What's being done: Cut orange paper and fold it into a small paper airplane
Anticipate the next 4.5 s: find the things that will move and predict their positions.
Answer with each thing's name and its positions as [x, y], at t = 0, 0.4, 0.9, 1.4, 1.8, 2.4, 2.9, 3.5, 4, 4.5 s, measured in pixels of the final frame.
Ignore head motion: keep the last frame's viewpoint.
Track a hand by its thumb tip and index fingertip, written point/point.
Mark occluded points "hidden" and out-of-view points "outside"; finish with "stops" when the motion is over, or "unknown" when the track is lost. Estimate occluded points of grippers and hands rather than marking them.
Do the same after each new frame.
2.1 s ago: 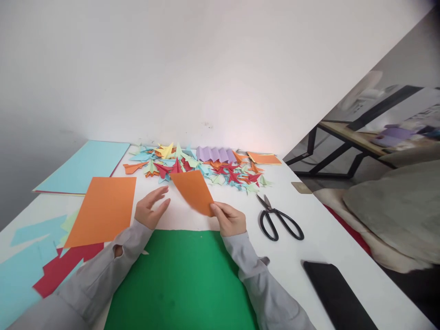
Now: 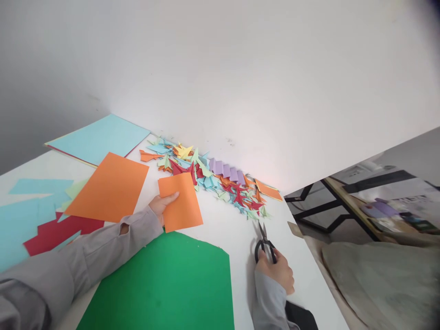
black-handled scissors: [266, 247] [237, 230] [219, 257] [218, 256] [218, 254] [214, 254] [213, 256] [217, 254] stops
left hand: [180, 193]/[180, 192] [177, 188]/[178, 188] [174, 184]/[177, 185] [173, 183]/[176, 183] [177, 190]/[179, 187] [186, 200]/[186, 193] [188, 203]/[186, 194] [184, 200]/[186, 194] [187, 201]/[188, 199] [188, 203]/[185, 195]
right hand: [261, 250]/[272, 248] [240, 230]/[239, 209] [231, 242]/[194, 237] [230, 243]/[194, 238] [230, 239]/[199, 220] [222, 234]/[199, 217] [218, 235]/[198, 219] [229, 232]/[202, 215] [228, 233]/[201, 213] [231, 235]/[197, 219]

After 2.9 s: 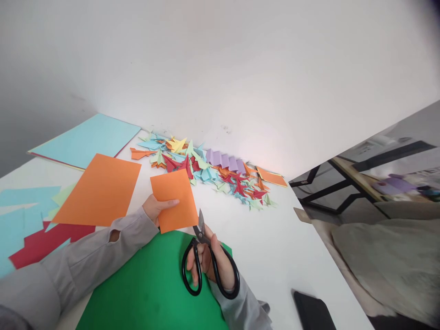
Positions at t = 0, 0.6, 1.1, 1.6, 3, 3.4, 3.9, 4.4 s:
right hand: [214, 232]/[195, 215] [226, 228]/[198, 210] [224, 229]/[197, 210] [227, 231]/[192, 217] [227, 226]/[189, 220] [232, 225]/[193, 217] [225, 225]/[186, 224] [234, 223]/[195, 216]

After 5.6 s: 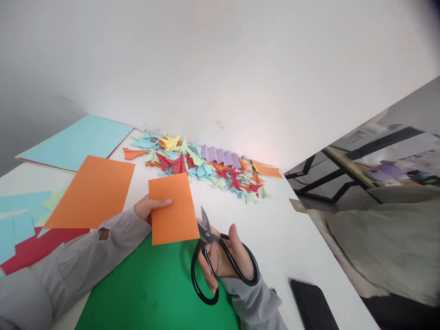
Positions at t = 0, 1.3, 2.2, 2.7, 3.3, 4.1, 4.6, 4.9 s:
small orange paper sheet: [173, 209] [175, 214] [177, 217] [178, 221] [178, 218] [179, 226] [181, 225] [182, 229]
left hand: [174, 200]/[176, 195] [177, 206]/[181, 198] [178, 208]/[184, 202] [175, 203]/[185, 199] [176, 202]/[181, 197] [179, 210]/[185, 204] [180, 210]/[186, 204] [182, 213]/[193, 207]
right hand: [230, 220]/[187, 221] [227, 218]/[188, 218] [231, 218]/[192, 213] [232, 220]/[191, 215] [236, 217]/[195, 211] [231, 219]/[192, 215] [233, 220]/[195, 211] [232, 219]/[194, 210]

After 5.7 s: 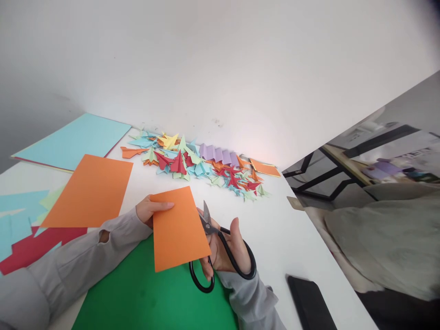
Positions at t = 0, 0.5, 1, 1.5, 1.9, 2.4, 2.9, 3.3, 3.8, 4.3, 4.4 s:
small orange paper sheet: [179, 228] [179, 234] [179, 239] [178, 235] [180, 242] [179, 245] [179, 242] [180, 247] [183, 248] [187, 255] [188, 255]
left hand: [175, 205]/[184, 201] [177, 209]/[182, 206] [177, 212]/[182, 208] [177, 210]/[183, 206] [180, 215]/[188, 210] [180, 216]/[187, 212] [181, 214]/[192, 210] [180, 219]/[189, 214] [182, 219]/[189, 214] [181, 214]/[181, 224] [181, 215]/[182, 223]

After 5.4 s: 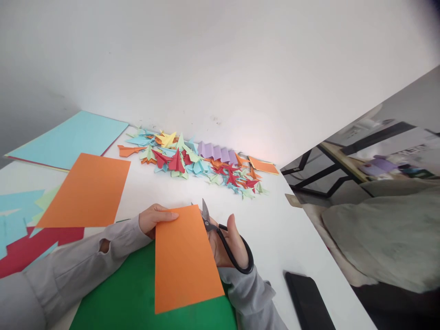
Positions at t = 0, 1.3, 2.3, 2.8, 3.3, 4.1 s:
small orange paper sheet: [185, 258] [187, 240] [201, 219] [200, 217] [198, 219] [191, 226]
orange paper offcut: hidden hidden [182, 248] [150, 233] [92, 197] [97, 193]
black-handled scissors: [219, 240] [247, 223] [254, 225] stops
left hand: [180, 215]/[181, 223] [177, 212]/[180, 214] [176, 214]/[179, 209] [155, 206]/[158, 201] [101, 171]/[99, 165] [175, 201]/[172, 206]
right hand: [228, 212]/[193, 209] [235, 211]/[248, 208] [232, 215]/[225, 211] [219, 215]/[214, 220] [216, 215]/[211, 216] [222, 218]/[224, 230]

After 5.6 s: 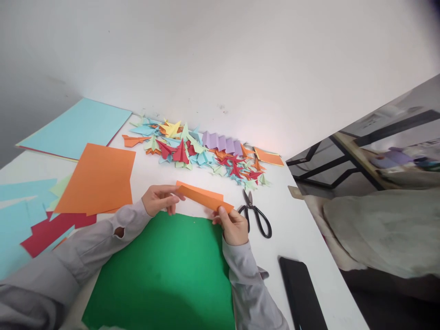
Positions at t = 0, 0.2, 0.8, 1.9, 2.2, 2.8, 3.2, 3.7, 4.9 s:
small orange paper sheet: [203, 197] [202, 199] [198, 203] [200, 205] [198, 199] [197, 200] [197, 200] [192, 198] [195, 202]
left hand: [180, 197]/[183, 195] [182, 194]/[174, 207] [183, 199]/[174, 207] [174, 223]/[188, 187] [183, 209]/[184, 201] [183, 197]/[178, 197] [179, 191]/[174, 191] [173, 193]/[172, 190] [194, 228]/[195, 205]
right hand: [219, 207]/[214, 212] [218, 207]/[213, 215] [221, 205]/[223, 228] [213, 218]/[215, 206] [209, 218]/[209, 208] [211, 205]/[218, 203] [211, 204]/[215, 203] [206, 200]/[209, 204] [211, 209]/[216, 202]

